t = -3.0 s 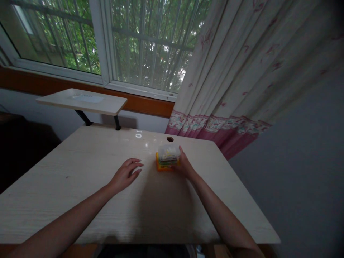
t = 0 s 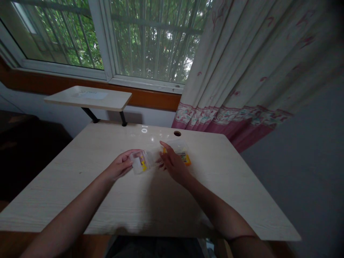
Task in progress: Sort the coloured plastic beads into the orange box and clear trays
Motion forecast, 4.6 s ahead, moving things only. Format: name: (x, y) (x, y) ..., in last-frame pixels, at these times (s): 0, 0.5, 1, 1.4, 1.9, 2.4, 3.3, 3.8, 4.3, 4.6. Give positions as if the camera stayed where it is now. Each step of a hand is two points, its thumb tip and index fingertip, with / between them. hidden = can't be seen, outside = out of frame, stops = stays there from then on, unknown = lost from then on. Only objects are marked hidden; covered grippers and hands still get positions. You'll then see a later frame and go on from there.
small clear plastic box: (141, 162) (117, 146) (123, 148) (127, 151) (113, 137) (117, 136) (124, 133) stops
clear hinged box for pale yellow beads: (176, 147) (176, 147) (176, 147) (176, 147) (176, 147) (176, 147) (176, 147) (177, 147) (157, 166) (157, 165)
bright yellow beads: (144, 166) (117, 151) (124, 151) stops
left hand: (132, 161)/(140, 151) (114, 149)/(113, 140) (118, 153)/(120, 142) (122, 157)/(128, 147) (114, 142)/(107, 133) unknown
right hand: (161, 155)/(159, 144) (158, 180)/(153, 172) (158, 180)/(152, 172) (158, 180)/(152, 173) (158, 179)/(153, 172) (158, 178)/(153, 172) (179, 156)/(182, 137) (178, 155)/(178, 138) (161, 176)/(156, 160) (161, 174)/(156, 160)

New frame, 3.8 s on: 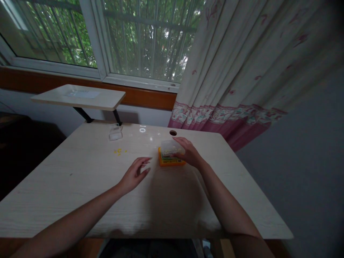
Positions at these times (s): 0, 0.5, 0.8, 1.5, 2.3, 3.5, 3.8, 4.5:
clear hinged box for pale yellow beads: (171, 147) (150, 167) (150, 166) (147, 166) (151, 170) (135, 162) (110, 149) (113, 145)
pale yellow beads: hidden (147, 172) (146, 171) (145, 172) (149, 173) (139, 170) (113, 151) (111, 156)
left hand: (149, 170)/(151, 160) (149, 177)/(147, 156) (149, 176)/(147, 158) (149, 176)/(146, 161) (151, 183)/(153, 164) (124, 172)/(130, 153) (105, 156)/(104, 142) (107, 154)/(108, 141)
right hand: (172, 155)/(172, 138) (154, 176)/(149, 160) (153, 174)/(149, 161) (155, 173)/(148, 165) (161, 162)/(157, 159) (163, 158)/(158, 154) stops

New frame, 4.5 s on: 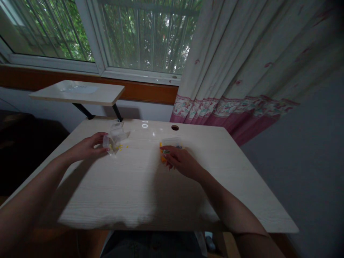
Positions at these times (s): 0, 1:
clear hinged box for pale yellow beads: (114, 141) (121, 141)
pale yellow beads: (112, 151) (121, 148)
left hand: (109, 150)/(109, 137) (117, 150)/(122, 136)

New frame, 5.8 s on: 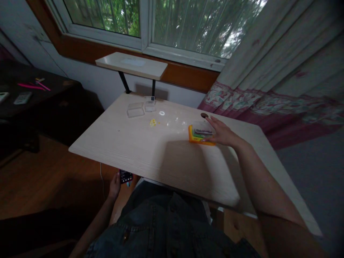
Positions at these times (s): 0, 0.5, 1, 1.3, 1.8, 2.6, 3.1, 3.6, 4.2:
clear hinged box for dark brown beads: (203, 130) (203, 129) (191, 113) (168, 110) (158, 116) (157, 121) (157, 121) (157, 122) (158, 124)
smartphone: (126, 176) (124, 174) (124, 175) (124, 174) (124, 174) (125, 175) (126, 173) (126, 171) (127, 166)
dark brown beads: (203, 132) (203, 131) (189, 116) hidden hidden hidden hidden hidden (161, 125)
left hand: (120, 172)/(123, 173) (118, 175)/(123, 174) (118, 175)/(123, 174) (118, 174)/(122, 174) (118, 174)/(123, 174) (119, 174)/(124, 173) (119, 171)/(124, 172) (121, 167)/(124, 170) (122, 162)/(125, 164)
right hand: (204, 139)/(205, 119) (205, 138)/(203, 123) (188, 121)/(192, 112) (169, 111)/(167, 112) (158, 118)/(159, 109) (156, 124)/(157, 117) (157, 123)/(157, 118) (157, 123)/(157, 119) (157, 130)/(158, 118)

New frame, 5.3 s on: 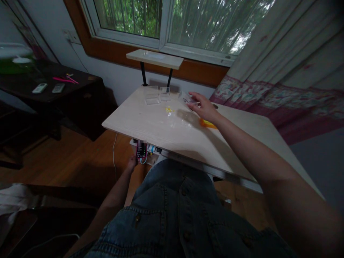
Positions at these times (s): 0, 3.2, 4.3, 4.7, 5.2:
clear hinged box for dark brown beads: (188, 99) (188, 101) (201, 92) (190, 96) (189, 98)
dark brown beads: hidden (191, 111) (203, 99) (199, 103) (194, 108)
right hand: (187, 104)/(187, 93) (191, 104)/(187, 97) (201, 97)/(200, 87) (194, 102)/(190, 94) (197, 101)/(191, 98)

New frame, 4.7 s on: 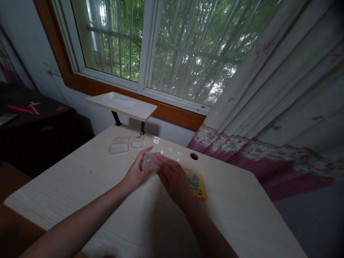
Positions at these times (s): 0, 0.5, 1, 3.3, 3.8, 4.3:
clear hinged box for dark brown beads: (152, 161) (151, 164) (153, 169) (137, 155) (134, 152) (135, 152)
dark brown beads: (168, 167) (161, 173) (155, 179) (139, 161) (137, 165) (137, 165)
left hand: (154, 168)/(152, 148) (153, 171)/(152, 152) (145, 158)/(154, 154) (138, 165)/(136, 145) (128, 148)/(128, 143) (129, 145)/(132, 147)
right hand: (158, 171)/(153, 159) (161, 170)/(156, 162) (178, 156)/(172, 150) unknown

